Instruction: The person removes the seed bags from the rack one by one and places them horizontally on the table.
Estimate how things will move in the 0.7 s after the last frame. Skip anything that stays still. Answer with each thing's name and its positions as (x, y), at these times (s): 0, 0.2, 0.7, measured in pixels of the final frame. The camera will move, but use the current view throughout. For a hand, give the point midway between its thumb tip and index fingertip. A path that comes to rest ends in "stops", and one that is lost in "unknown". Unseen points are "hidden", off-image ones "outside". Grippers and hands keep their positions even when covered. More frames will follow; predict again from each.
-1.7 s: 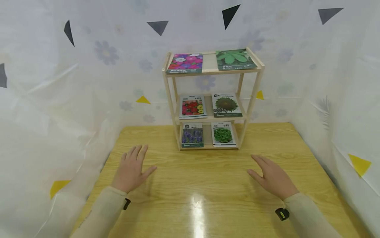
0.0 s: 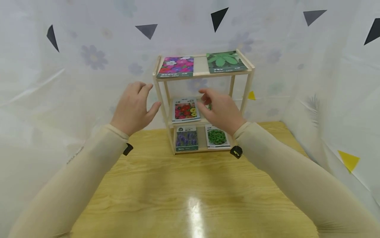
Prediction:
left hand: (158, 94) (162, 87) (168, 79)
right hand: (199, 98) (195, 90) (192, 79)

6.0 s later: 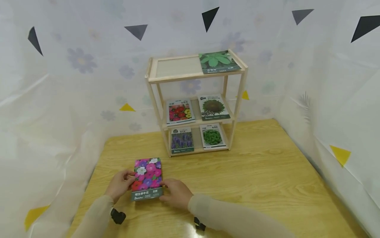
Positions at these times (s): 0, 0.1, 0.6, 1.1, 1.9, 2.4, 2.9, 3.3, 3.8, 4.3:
seed bag with pink and purple petunias: (148, 178) (146, 179) (141, 183) stops
left hand: (137, 177) (136, 178) (131, 183) (130, 184) stops
right hand: (160, 192) (159, 192) (154, 194) (154, 200) stops

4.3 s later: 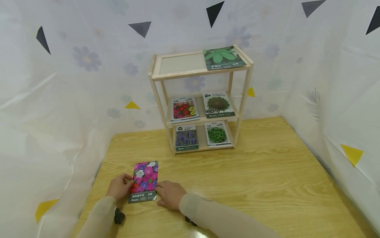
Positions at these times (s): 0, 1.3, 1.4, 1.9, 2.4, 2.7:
left hand: (134, 181) (147, 146) (150, 142) (171, 120) (190, 93) (198, 84)
right hand: (157, 197) (211, 144) (218, 140) (240, 111) (249, 88) (245, 77)

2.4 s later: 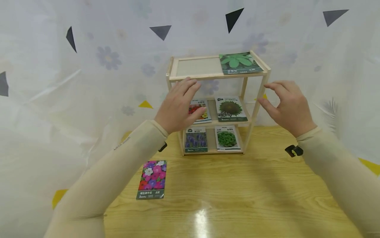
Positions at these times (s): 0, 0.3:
left hand: (206, 96) (214, 87)
right hand: (265, 94) (262, 83)

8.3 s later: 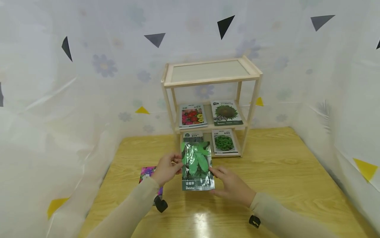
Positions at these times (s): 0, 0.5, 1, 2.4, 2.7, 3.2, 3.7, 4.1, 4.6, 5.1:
seed bag with green mimosa leaves: (197, 166) (190, 177) (188, 182) (180, 184) (178, 184) stops
left hand: (185, 161) (179, 171) (177, 176) (176, 184) stops
right hand: (211, 180) (204, 191) (200, 195) (190, 197) (189, 197) stops

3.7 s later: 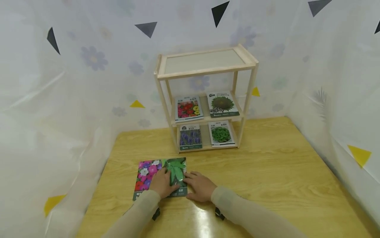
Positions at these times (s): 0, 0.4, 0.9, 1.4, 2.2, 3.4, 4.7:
right hand: (185, 188) (185, 187) (185, 187) (186, 187) (186, 188) (205, 144) (200, 120)

